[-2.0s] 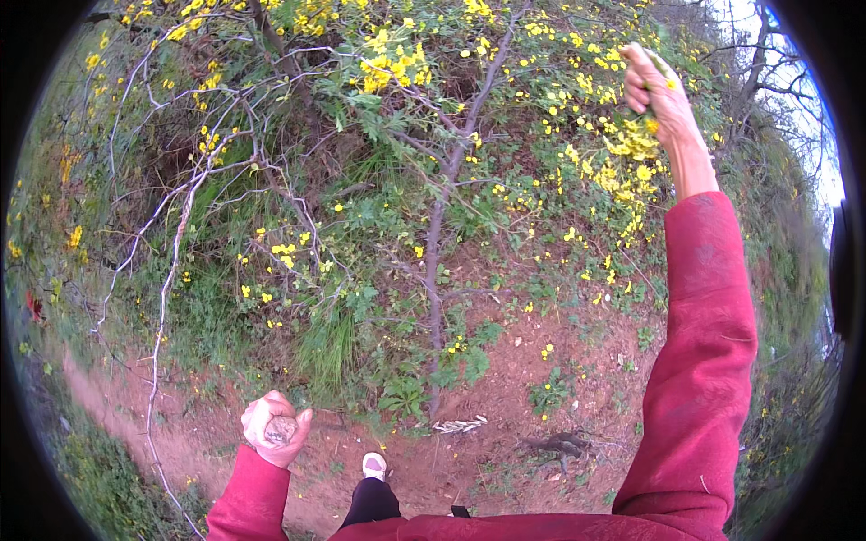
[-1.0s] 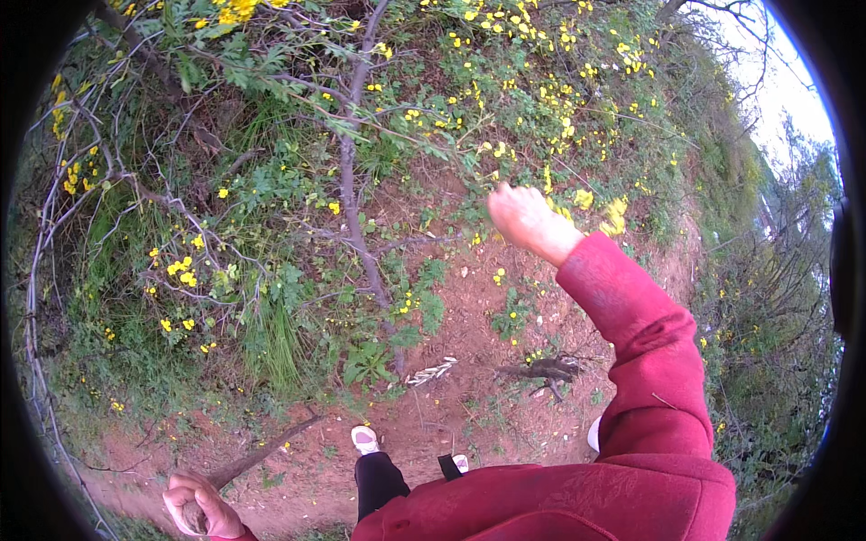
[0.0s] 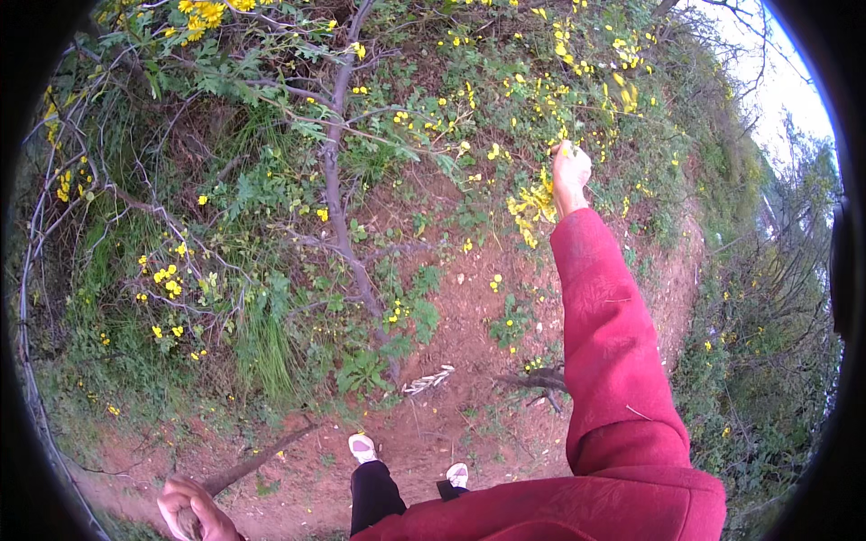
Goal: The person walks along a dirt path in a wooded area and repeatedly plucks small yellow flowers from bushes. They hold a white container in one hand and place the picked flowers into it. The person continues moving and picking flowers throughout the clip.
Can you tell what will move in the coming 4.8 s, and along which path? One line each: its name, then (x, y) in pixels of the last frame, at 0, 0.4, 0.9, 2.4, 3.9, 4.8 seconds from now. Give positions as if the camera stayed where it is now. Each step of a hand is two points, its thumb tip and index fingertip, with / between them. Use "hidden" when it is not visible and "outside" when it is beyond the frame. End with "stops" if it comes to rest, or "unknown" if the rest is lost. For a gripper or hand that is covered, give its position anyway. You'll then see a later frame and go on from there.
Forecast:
wooden walking stick: (241, 469) (246, 463) (240, 453) (221, 476) (341, 475) (394, 481)
bunch of yellow flower sprigs: (539, 200) (511, 230) (530, 196) (592, 122) (719, 409) outside
left hand: (185, 490)/(188, 503) (220, 484)/(207, 488) (217, 475)/(203, 478) (239, 500)/(217, 500) (335, 400)/(315, 420) (408, 422)/(393, 422)
right hand: (557, 138)/(552, 147) (502, 180)/(504, 182) (456, 178)/(454, 156) (542, 97)/(539, 91) (770, 380)/(767, 370) (712, 537)/(710, 531)

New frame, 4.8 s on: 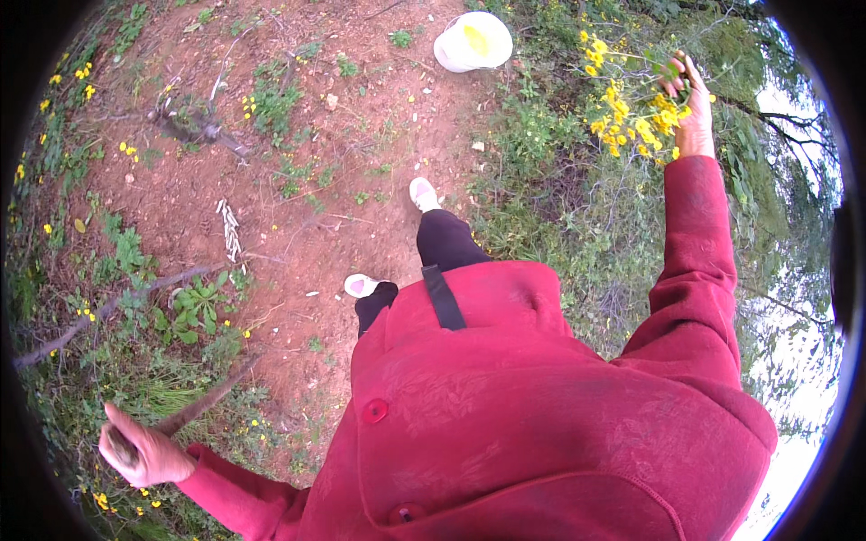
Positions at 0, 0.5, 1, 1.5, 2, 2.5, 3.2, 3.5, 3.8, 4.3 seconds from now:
wooden walking stick: (189, 411) (211, 273) (357, 25) outside outside outside outside (524, 4) stops
bunch of yellow flower sprigs: (641, 111) (560, 39) (579, 34) (592, 41) outside outside outside outside outside outside
right hand: (688, 58)/(675, 51) outside outside outside outside outside outside outside outside outside

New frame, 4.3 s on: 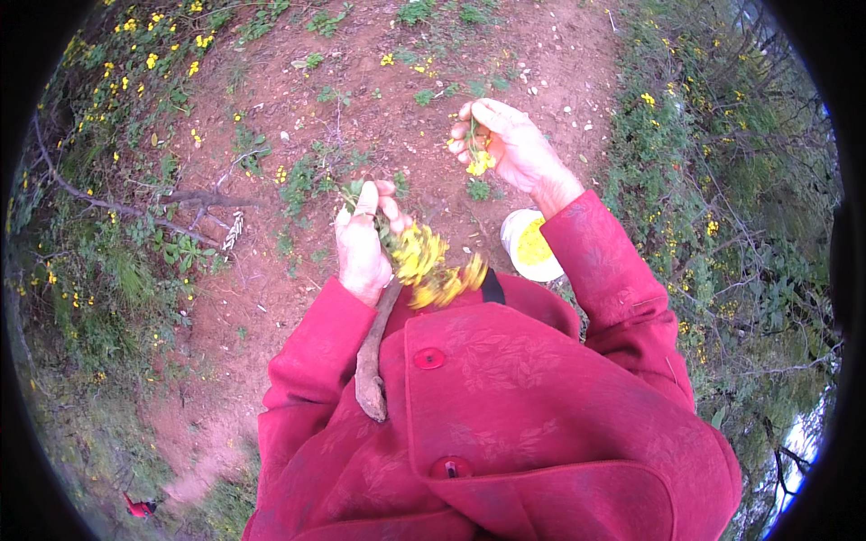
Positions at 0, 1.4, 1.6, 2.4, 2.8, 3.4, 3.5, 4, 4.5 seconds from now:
wooden walking stick: (382, 314) (379, 331) (382, 333) (383, 335) (382, 340) (386, 334) (386, 336) (394, 324) (391, 320)
bunch of yellow flower sprigs: (417, 257) (415, 254) (426, 260) (426, 268) (431, 270) (422, 262) (421, 262) (423, 260) (411, 258)
left hand: (370, 185)/(390, 182) (379, 190)/(383, 194) (397, 196)/(404, 200) (412, 207)/(411, 211) (426, 211)/(420, 216) (402, 201)/(401, 204) (403, 203)/(402, 207) (399, 202)/(393, 206) (342, 195)/(342, 184)
right hand: (473, 110)/(456, 119) (445, 196)/(441, 191) (469, 199)/(461, 193) (448, 222)/(440, 217) (443, 193)/(437, 191) (436, 225)/(440, 237) (448, 223)/(449, 235) (497, 233)/(493, 238) (568, 255)/(575, 246)

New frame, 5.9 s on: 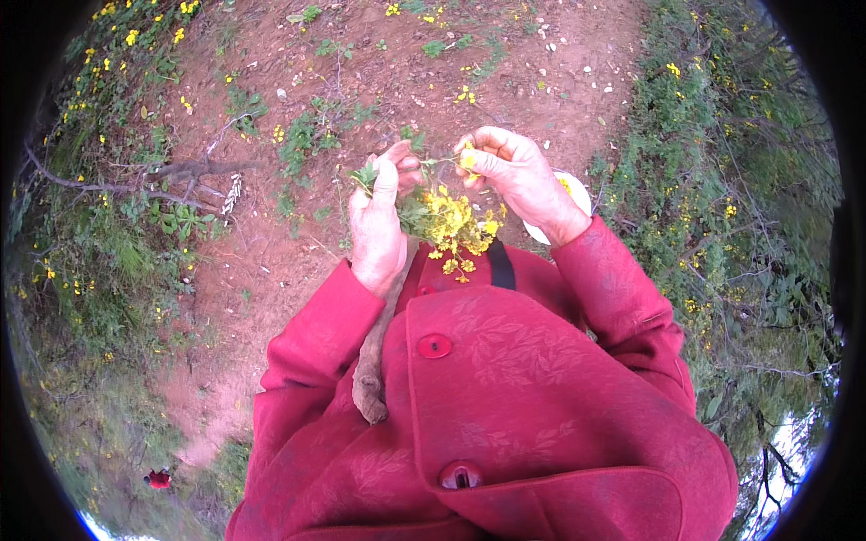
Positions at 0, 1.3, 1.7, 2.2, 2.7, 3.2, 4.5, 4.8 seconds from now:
bunch of yellow flower sprigs: (444, 222) (462, 247) (461, 247) (455, 241) (452, 245) (459, 249) (455, 245) (452, 242)
left hand: (386, 160)/(403, 147) (449, 195)/(452, 183) (442, 190)/(442, 188) (426, 183)/(426, 185) (438, 190)/(437, 188) (437, 189)/(437, 194) (428, 180)/(426, 172) (443, 190)/(434, 175)
right hand: (466, 157)/(455, 152) (487, 161)/(471, 158) (470, 172)/(456, 168) (514, 152)/(498, 154) (461, 193)/(457, 193) (497, 173)/(481, 173) (467, 187)/(463, 185) (449, 188)/(447, 184)

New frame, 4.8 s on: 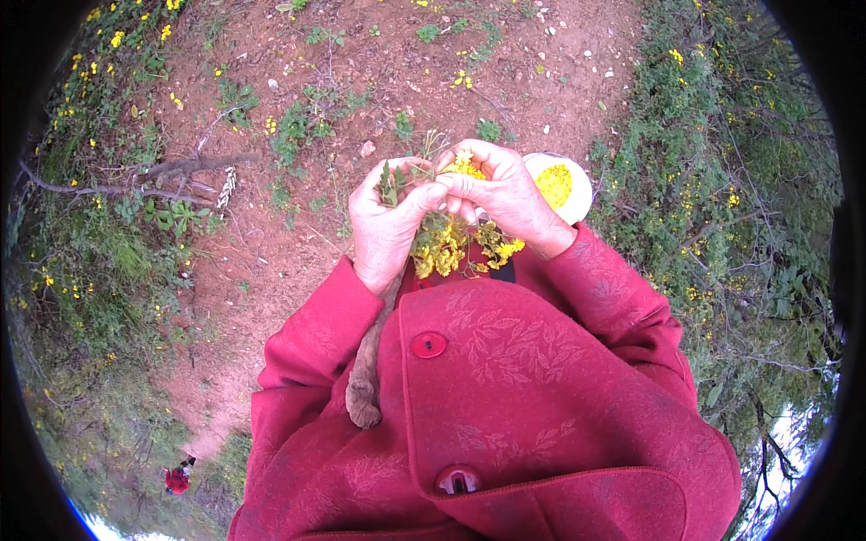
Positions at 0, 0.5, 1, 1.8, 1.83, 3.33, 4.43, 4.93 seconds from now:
wooden walking stick: (386, 303) (385, 302) (392, 284) (394, 284) (393, 285) (388, 297) stops
bunch of yellow flower sprigs: (447, 237) (445, 239) (439, 210) (443, 202) (444, 205) (442, 235) (447, 226) (447, 225)
left hand: (437, 182)/(427, 166) (425, 178)/(415, 178) (365, 163)/(362, 173) (365, 158)/(369, 151) (369, 157)/(373, 152) (421, 177)/(414, 180) (427, 179)/(415, 171) (421, 186)/(409, 175)
right hand: (443, 179)/(441, 176) (440, 181)/(437, 179) (581, 160)/(576, 153) (520, 168)/(510, 105) (502, 177)/(486, 112) (470, 156)/(460, 155) (463, 193)/(457, 188) (499, 176)/(493, 177)

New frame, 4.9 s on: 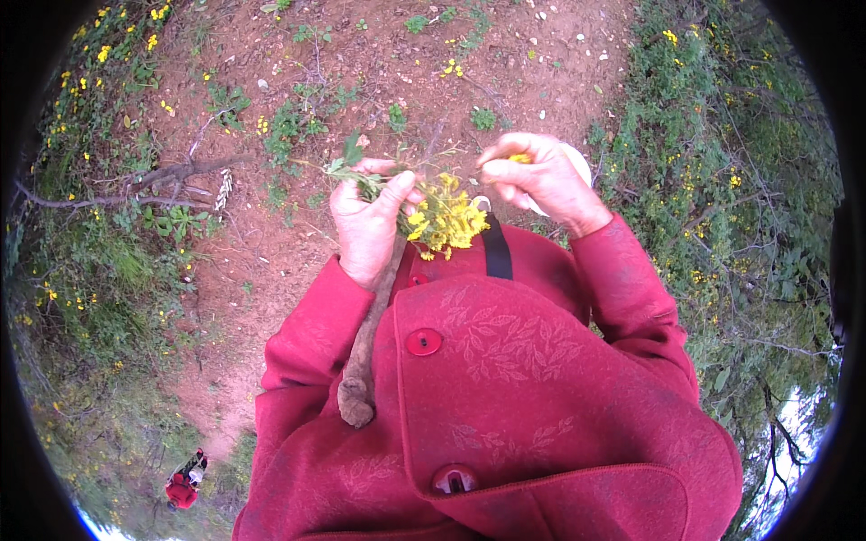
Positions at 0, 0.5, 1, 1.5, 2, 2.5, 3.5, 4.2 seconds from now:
bunch of yellow flower sprigs: (437, 215) (447, 222) (439, 218) (448, 228) (445, 219) (448, 222) (439, 217) (429, 216)
left hand: (409, 177)/(396, 166) (420, 180)/(408, 167) (418, 171)/(402, 158) (440, 196)/(430, 181) (436, 189)/(423, 176) (413, 172)/(402, 163) (406, 166)/(393, 166) (400, 168)/(384, 168)
right hand: (488, 163)/(483, 164) (467, 195)/(466, 201) (482, 194)/(470, 194) (501, 173)/(495, 172) (508, 164)/(501, 167) (536, 139)/(521, 159) (499, 148)/(484, 170) (489, 163)/(481, 163)

